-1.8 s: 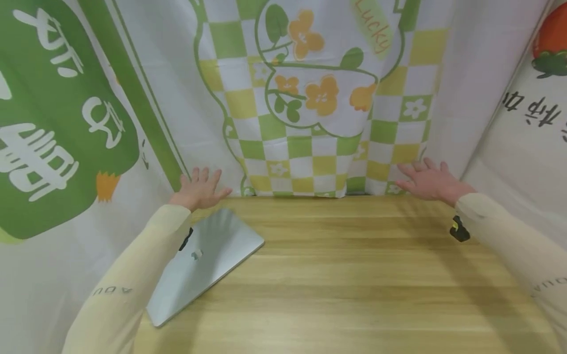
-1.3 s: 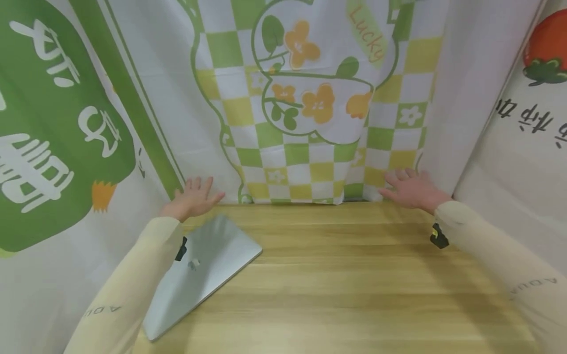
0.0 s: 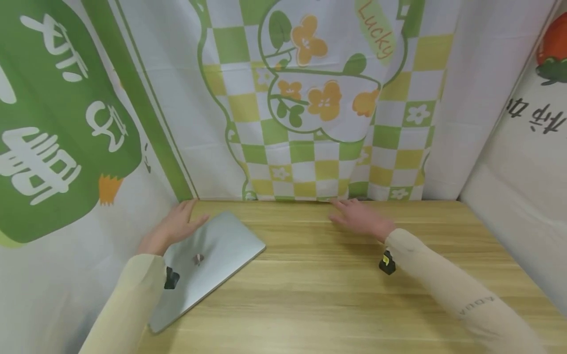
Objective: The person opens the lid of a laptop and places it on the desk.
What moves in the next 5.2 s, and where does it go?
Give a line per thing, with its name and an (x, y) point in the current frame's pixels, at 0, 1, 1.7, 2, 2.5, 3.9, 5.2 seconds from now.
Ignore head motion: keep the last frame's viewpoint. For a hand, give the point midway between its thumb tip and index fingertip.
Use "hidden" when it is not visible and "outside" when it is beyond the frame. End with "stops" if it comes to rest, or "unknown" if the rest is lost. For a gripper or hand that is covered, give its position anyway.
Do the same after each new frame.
left hand: (196, 206) (176, 225) (164, 234) (160, 241) (153, 246) (155, 254) (158, 254)
right hand: (321, 207) (284, 222) (264, 231) (261, 233) (255, 235) (253, 242) (260, 243)

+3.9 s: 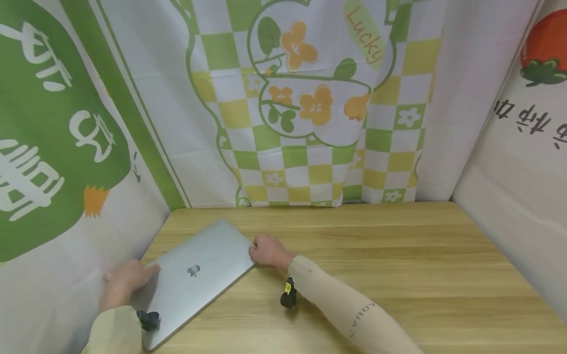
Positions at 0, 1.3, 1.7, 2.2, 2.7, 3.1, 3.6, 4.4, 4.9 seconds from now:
silver laptop: (197, 276) (204, 276) (206, 276) (208, 277) (213, 279) (218, 279) (224, 278) (235, 277) (240, 277)
left hand: (146, 265) (150, 265) (150, 266) (154, 267) (159, 268) (164, 266) (171, 264) (184, 259) (189, 258)
right hand: (247, 249) (255, 250) (257, 250) (259, 251) (263, 251) (269, 250) (273, 249) (284, 249) (289, 253)

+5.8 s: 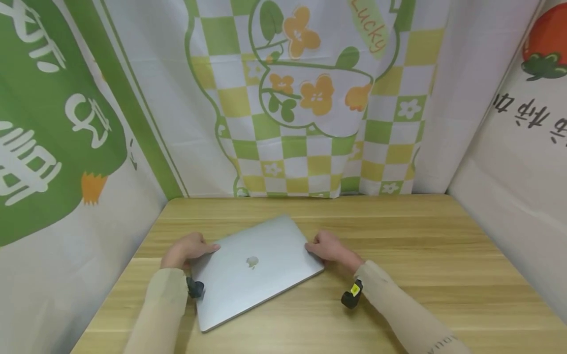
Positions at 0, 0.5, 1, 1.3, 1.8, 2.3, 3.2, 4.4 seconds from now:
silver laptop: (254, 267) (263, 268) (276, 267) (282, 266) (290, 266) (295, 265) (314, 268) (335, 273)
left hand: (205, 247) (215, 246) (229, 242) (235, 240) (243, 239) (250, 239) (269, 237) (289, 239)
right hand: (303, 248) (312, 249) (325, 250) (330, 251) (338, 253) (345, 255) (360, 257) (384, 269)

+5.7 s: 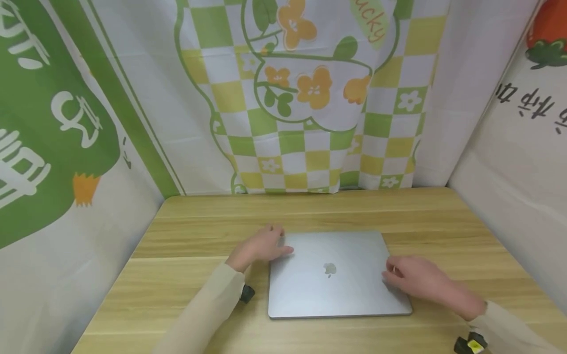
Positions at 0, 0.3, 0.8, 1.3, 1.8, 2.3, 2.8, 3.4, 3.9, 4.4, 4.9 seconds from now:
left hand: (281, 240) (278, 250) (278, 266) (271, 276) (270, 283) (269, 291) stops
right hand: (375, 273) (359, 276) (337, 288) (328, 300) (322, 305) (321, 303) (323, 304) (324, 307) (324, 302) (325, 297) (326, 290)

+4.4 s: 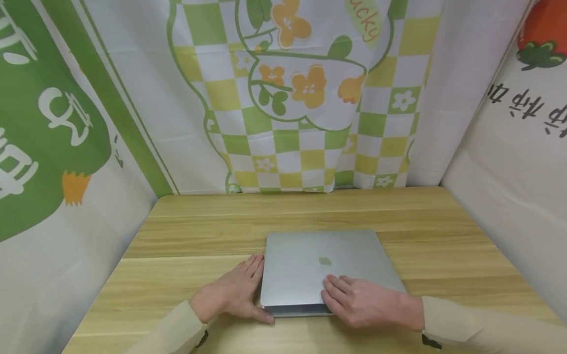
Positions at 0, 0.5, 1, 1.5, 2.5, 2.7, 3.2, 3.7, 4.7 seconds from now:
silver laptop: (328, 269) (328, 269) (327, 268) (327, 267) (328, 267) (327, 266) (329, 262) (329, 257) (328, 249)
right hand: (319, 296) (321, 289) (321, 278) (322, 266) (323, 235) (324, 227) (324, 215) (320, 205) (329, 182)

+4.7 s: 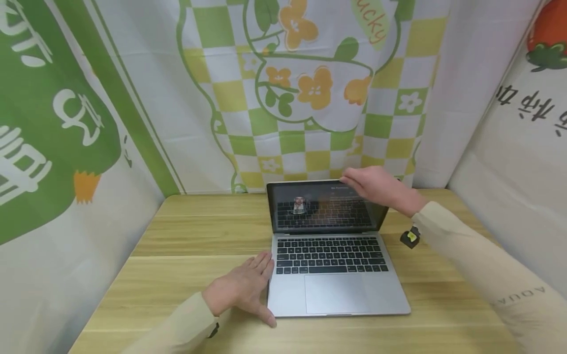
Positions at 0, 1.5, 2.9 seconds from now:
right hand: (335, 183) (349, 167) unknown

